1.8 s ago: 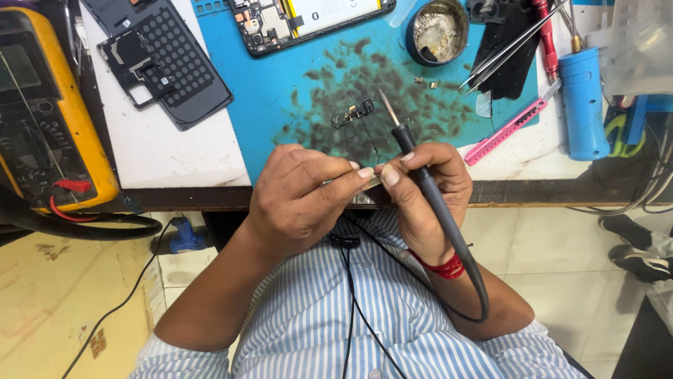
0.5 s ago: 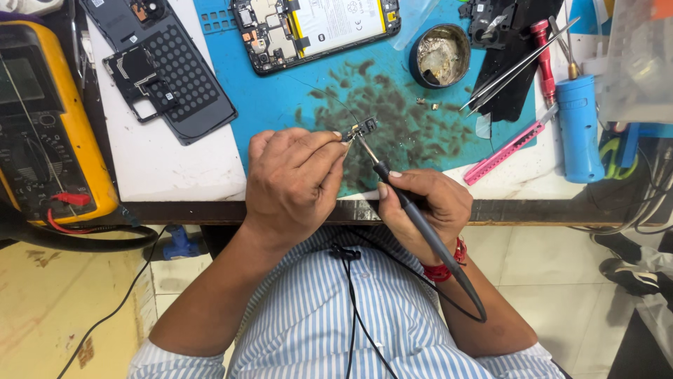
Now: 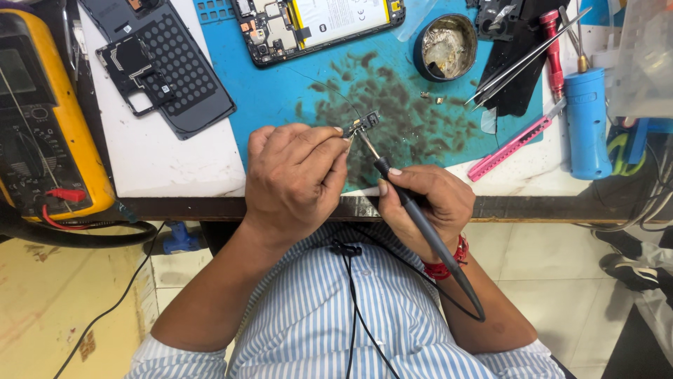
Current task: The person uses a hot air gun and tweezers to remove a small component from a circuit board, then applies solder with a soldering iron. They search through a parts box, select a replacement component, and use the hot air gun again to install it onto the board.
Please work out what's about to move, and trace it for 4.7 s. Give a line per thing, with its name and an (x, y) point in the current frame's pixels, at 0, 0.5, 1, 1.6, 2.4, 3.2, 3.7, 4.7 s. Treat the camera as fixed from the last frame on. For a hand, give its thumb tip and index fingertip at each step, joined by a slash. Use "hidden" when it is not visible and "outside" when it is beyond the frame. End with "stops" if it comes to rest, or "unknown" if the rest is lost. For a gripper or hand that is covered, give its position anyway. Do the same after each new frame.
left hand: (344, 153)/(343, 142) (333, 142)/(330, 131) (344, 155)/(336, 129) (346, 155)/(335, 133) unknown

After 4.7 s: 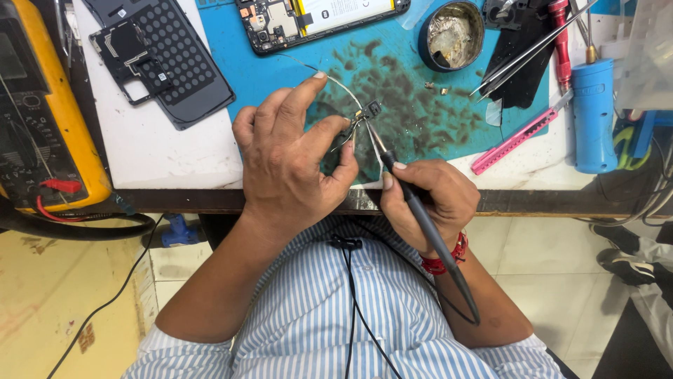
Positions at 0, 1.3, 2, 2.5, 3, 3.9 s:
grey soldering iron: (412, 198) (407, 201) (433, 186) (421, 199) (420, 200) (415, 204)
short piece of solder wire: (341, 144) hidden hidden hidden (290, 89) hidden
left hand: (349, 147)/(338, 125) (326, 134)/(330, 108) (309, 110)/(304, 79) (294, 94)/(283, 67) (345, 146)/(335, 116) (343, 151)/(337, 130)
right hand: (389, 176)/(398, 166) (382, 177)/(392, 166) (413, 156)/(425, 147) (406, 177)/(413, 166) (390, 173)/(405, 163) (384, 179)/(399, 170)

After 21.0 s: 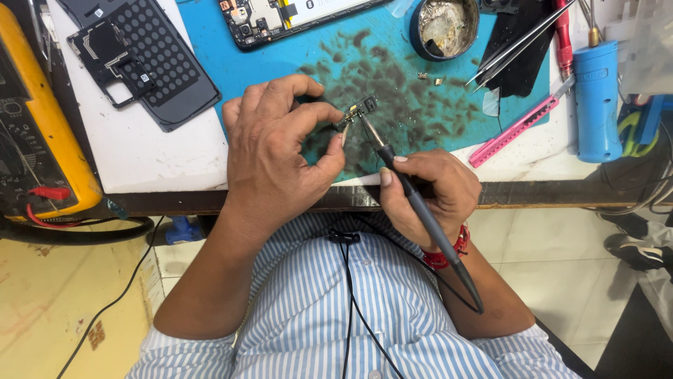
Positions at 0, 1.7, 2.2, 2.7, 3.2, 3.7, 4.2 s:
small black circuit board: (355, 114) hidden (365, 131) stops
clear plastic parts box: (647, 44) (647, 44) outside (556, 210) (594, 111) (607, 99) (586, 92)
left hand: (339, 143)/(332, 121) (302, 259)/(286, 257) (397, 235)/(406, 227) (517, 313)/(522, 176) (613, 104)/(632, 58) (534, 150)/(586, 108) (546, 155)/(570, 101)

